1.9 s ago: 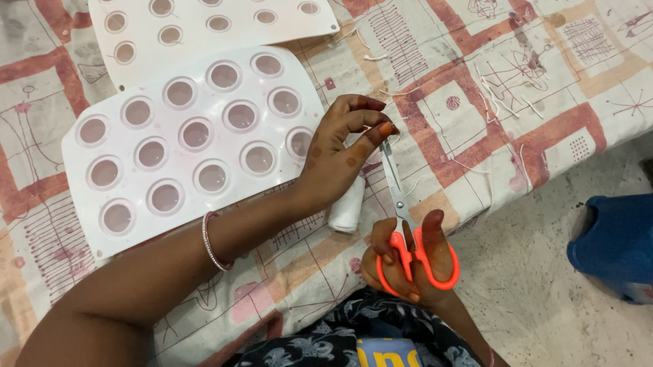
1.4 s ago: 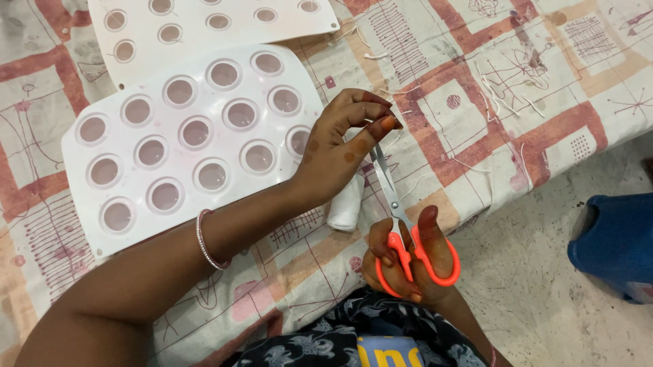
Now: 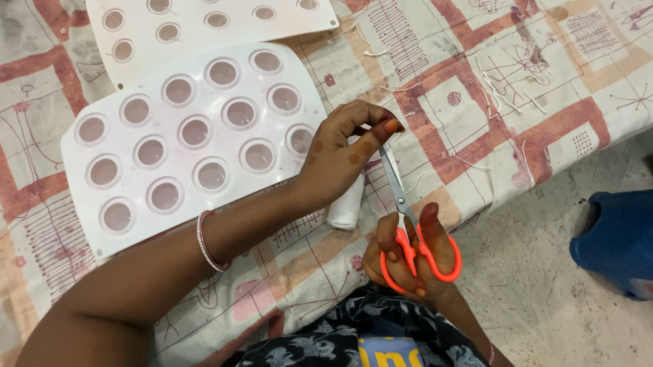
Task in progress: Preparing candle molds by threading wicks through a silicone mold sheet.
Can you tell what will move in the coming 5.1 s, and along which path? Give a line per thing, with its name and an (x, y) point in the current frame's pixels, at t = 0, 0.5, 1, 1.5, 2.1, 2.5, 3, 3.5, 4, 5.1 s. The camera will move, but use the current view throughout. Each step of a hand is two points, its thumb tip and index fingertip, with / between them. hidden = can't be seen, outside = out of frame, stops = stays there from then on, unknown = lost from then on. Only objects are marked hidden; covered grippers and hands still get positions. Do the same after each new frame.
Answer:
left hand: (391, 130)/(394, 128) (389, 130)/(396, 128) (388, 128)/(392, 126) (374, 112)/(377, 107) (378, 150)/(376, 129) (386, 137)/(376, 134) (373, 114)/(372, 112) (382, 122)/(381, 118) (384, 124)/(386, 119) (379, 124)/(393, 122)
right hand: (437, 204)/(401, 256) (434, 205)/(399, 255) (428, 208)/(399, 256) (431, 208)/(399, 255) (445, 203)/(407, 249) (453, 213)/(405, 256) (462, 215)/(400, 261) (442, 200)/(396, 255) (434, 202)/(395, 256) (431, 205)/(392, 257)

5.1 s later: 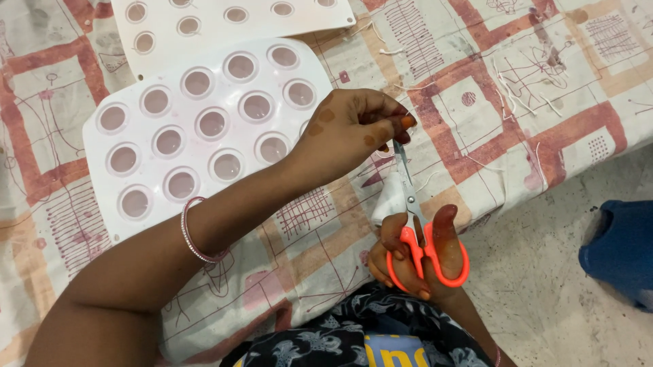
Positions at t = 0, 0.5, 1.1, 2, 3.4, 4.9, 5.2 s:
orange-handled scissors: (415, 211) (416, 212) (413, 215) (421, 211) (446, 169) (415, 26) (378, 4)
white thread spool: (390, 198) (390, 198) (390, 198) (349, 185) (414, 168) (356, 99) (347, 79)
left hand: (393, 124)/(407, 122) (396, 125)/(408, 123) (398, 118)/(406, 117) (366, 172)/(355, 152) (388, 142)/(400, 130) (351, 65)/(366, 71) (344, 58)/(351, 58)
right hand: (442, 206)/(401, 257) (445, 208)/(401, 258) (453, 209)/(404, 256) (455, 204)/(406, 246) (439, 176)/(421, 196) (402, 3)/(403, 32) outside/(358, 5)

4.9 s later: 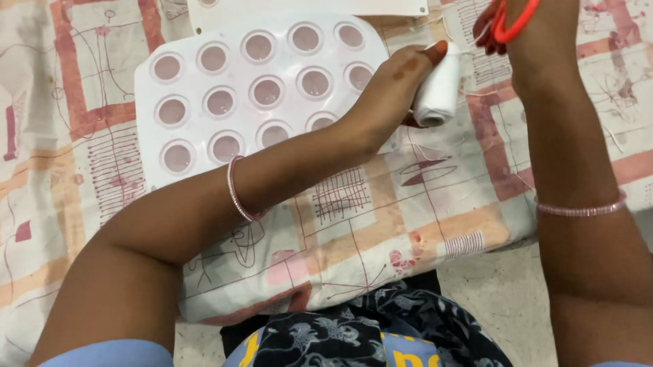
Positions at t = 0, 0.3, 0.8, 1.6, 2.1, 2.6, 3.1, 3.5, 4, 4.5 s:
orange-handled scissors: (515, 12) outside outside outside outside outside outside outside outside outside
white thread spool: (439, 86) (429, 60) (437, 46) (426, 48) outside outside outside outside outside (438, 2)
left hand: (436, 47)/(445, 56) (426, 37)/(429, 38) (455, 43)/(449, 55) (422, 35)/(448, 42) outside outside outside (437, 13)/outside (423, 28)/outside (417, 33)/outside
right hand: outside/(498, 18) outside outside/(458, 2) outside outside (428, 5)/outside (423, 3)/outside outside outside (434, 2)/outside

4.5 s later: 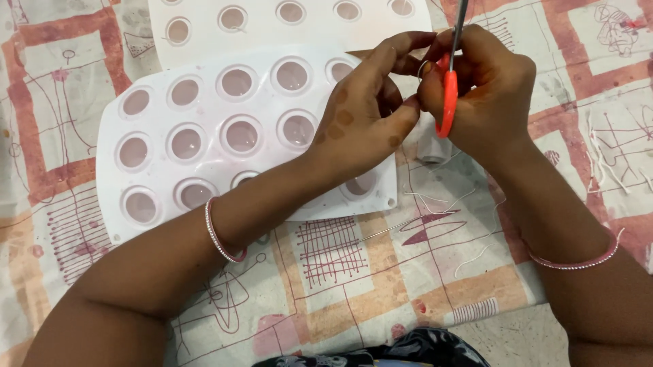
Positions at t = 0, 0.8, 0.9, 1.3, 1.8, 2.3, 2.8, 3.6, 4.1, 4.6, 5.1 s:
orange-handled scissors: (451, 67) (496, 19) (466, 32) (445, 89) (416, 106) (421, 89) (432, 84) (429, 86) (446, 70) (460, 44) (467, 50)
short white wick thread: (421, 67) (392, 36) (382, 31) outside outside outside outside (381, 8) (377, 14) (374, 17) hidden
left hand: (414, 104)/(426, 36) (378, 40)/(392, 37) (370, 27)/(386, 23) (347, 0)/outside outside outside (364, 3)/(377, 1) (387, 28)/(397, 21) (390, 28)/(393, 24) (384, 31)/(385, 25) (401, 103)/(416, 83)
right hand: (434, 69)/(439, 51) (469, 23)/(472, 20) (461, 28)/(456, 57) (510, 39)/(422, 132) (446, 70)/(400, 154) (439, 59)/(401, 133) (457, 60)/(410, 135) (430, 83)/(405, 135) (442, 78)/(426, 127) (429, 63)/(449, 47) (445, 80)/(456, 66)

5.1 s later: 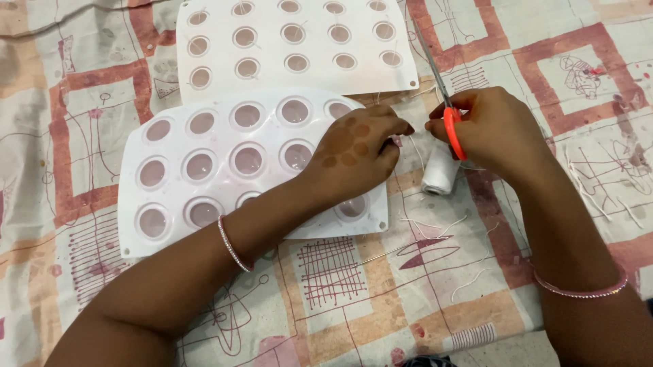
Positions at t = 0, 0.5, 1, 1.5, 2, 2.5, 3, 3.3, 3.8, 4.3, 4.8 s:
orange-handled scissors: (448, 105) (445, 103) (444, 100) (450, 104) (454, 119) (413, 145) (410, 163) (402, 158) (418, 144) (422, 138) (465, 120)
short white wick thread: hidden hidden hidden hidden (376, 91) (361, 74) (360, 68) (366, 79) (384, 83) (389, 86) (398, 93)
left hand: (396, 145)/(407, 129) (399, 160)/(422, 134) (407, 169)/(404, 163) (389, 141)/(384, 148) (359, 75)/(366, 86) (351, 57)/(353, 75) (350, 47)/(352, 67) (357, 51)/(353, 70) (369, 71)/(368, 84) (374, 81)/(368, 91) (383, 92)/(388, 95)
right hand: (431, 127)/(441, 118) (436, 127)/(439, 122) (434, 126)/(441, 121) (435, 126)/(449, 117) (490, 86)/(451, 168) (440, 113)/(403, 190) (452, 133)/(398, 203) (421, 131)/(386, 197) (434, 124)/(403, 186) (432, 129)/(404, 186) (478, 102)/(442, 159)

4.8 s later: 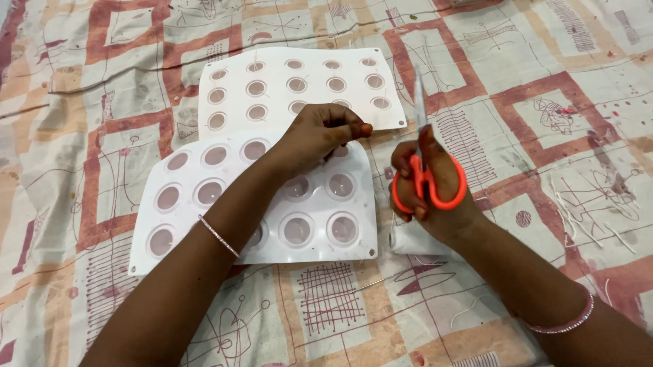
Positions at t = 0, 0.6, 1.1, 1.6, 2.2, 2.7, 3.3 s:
orange-handled scissors: (423, 145) (476, 113) (473, 124) (458, 144) (449, 152) (451, 147) (461, 134)
white thread spool: (418, 240) (418, 240) (418, 240) (418, 240) (418, 240) (413, 248) (427, 201)
left hand: (362, 129)/(368, 131) (373, 185)/(384, 160) (384, 207)/(372, 185) (365, 206)/(360, 201) (376, 196)/(375, 195) (398, 259)/(415, 230) (377, 197)/(394, 145)
right hand: (430, 130)/(410, 179) (478, 97)/(451, 130) (467, 106)/(446, 138) (456, 118)/(444, 141) (442, 127)/(437, 147) (434, 135)/(442, 143) (443, 138)/(466, 134)

